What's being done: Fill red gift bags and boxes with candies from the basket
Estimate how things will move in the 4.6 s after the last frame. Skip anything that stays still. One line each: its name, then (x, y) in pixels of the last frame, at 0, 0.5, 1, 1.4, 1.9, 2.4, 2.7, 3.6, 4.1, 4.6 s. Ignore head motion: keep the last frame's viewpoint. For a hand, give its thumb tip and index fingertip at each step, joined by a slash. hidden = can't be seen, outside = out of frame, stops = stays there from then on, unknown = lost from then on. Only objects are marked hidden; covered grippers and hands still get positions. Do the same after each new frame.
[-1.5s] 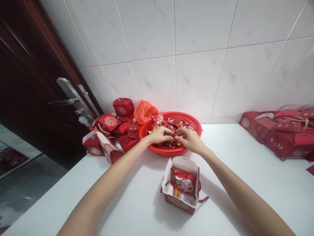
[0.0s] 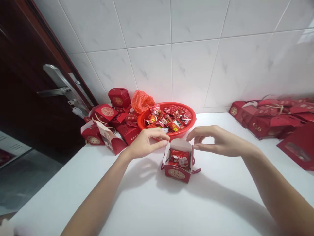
red gift box with gold emblem and cord handles: (178, 163) (179, 166) (177, 165) (177, 165) (178, 165) (177, 165) (177, 167) (174, 176) (182, 172) (184, 167)
left hand: (169, 142)/(170, 142) (180, 161)/(183, 152) (175, 160)/(176, 156) (174, 158)/(175, 146) (174, 157)/(175, 153) (174, 158)/(175, 152) (176, 158)/(175, 151) (185, 138)/(188, 129) (192, 140)/(191, 122) (182, 158)/(183, 148)
right hand: (193, 147)/(186, 145) (188, 155)/(186, 151) (188, 157)/(184, 153) (188, 161)/(185, 150) (191, 152)/(193, 150) (194, 155)/(194, 147) (206, 152)/(203, 143) (178, 143)/(178, 134) (181, 137)/(181, 127) (178, 145)/(178, 135)

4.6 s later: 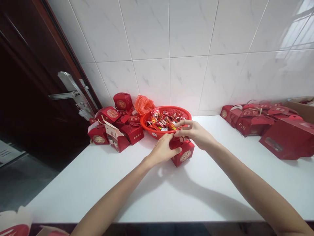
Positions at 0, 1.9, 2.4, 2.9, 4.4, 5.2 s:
red gift box with gold emblem and cord handles: (182, 150) (261, 134) (257, 139) stops
paper gift bag with cartoon couple: (115, 136) (115, 136) (115, 136) (116, 137) (160, 150) (159, 152)
left hand: (181, 148)/(181, 141) (175, 148)/(167, 156) (173, 149)/(166, 155) (106, 124)/(111, 117) (161, 136)/(161, 136) (164, 117)/(169, 116)
right hand: (177, 135)/(177, 128) (271, 119)/(274, 118) unknown

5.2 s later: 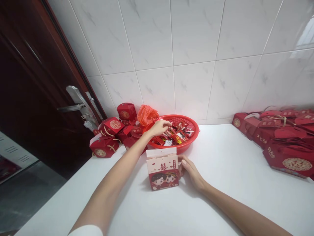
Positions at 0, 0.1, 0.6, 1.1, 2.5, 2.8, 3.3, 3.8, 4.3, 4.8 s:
bunch of red and gold wrapped candies: hidden hidden (171, 127) (169, 123) (172, 124) (172, 125) (172, 126) (172, 126) (176, 121) (179, 119)
left hand: (169, 128)/(173, 127) (170, 129)/(177, 128) (169, 126)/(172, 126) (168, 122)/(169, 122) (169, 120)/(170, 120) (169, 120)/(170, 120) (170, 120)/(171, 120) (171, 121)/(172, 122) (166, 132)/(172, 131) (168, 127)/(169, 123)
right hand: (181, 160)/(173, 160) (181, 159)/(173, 161) (178, 158)/(173, 162) (177, 159)/(173, 164) (173, 127)/(173, 126) (173, 129)/(172, 129) (172, 127)/(174, 130) (172, 126)/(174, 130) (175, 124)/(177, 125) (176, 122)/(179, 123)

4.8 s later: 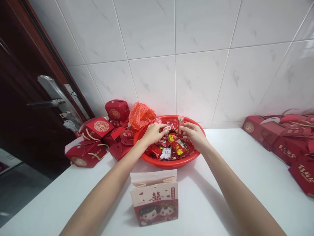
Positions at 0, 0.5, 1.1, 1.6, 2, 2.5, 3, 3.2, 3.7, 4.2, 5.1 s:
left hand: (167, 132)/(169, 127) (166, 131)/(168, 123) (173, 133)/(173, 127) (163, 136)/(170, 138) (166, 147)/(172, 141) (161, 139)/(167, 138) (162, 142)/(165, 142) (165, 149)/(166, 142) (166, 146)/(165, 140) (162, 141)/(163, 140) (164, 128)/(165, 119)

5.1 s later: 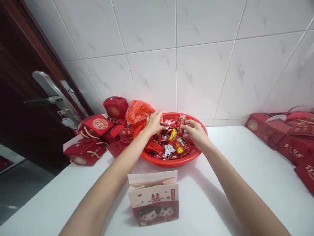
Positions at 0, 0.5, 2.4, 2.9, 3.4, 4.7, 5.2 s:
left hand: (164, 126)/(165, 116) (164, 141)/(170, 140) (176, 140)/(175, 136) unknown

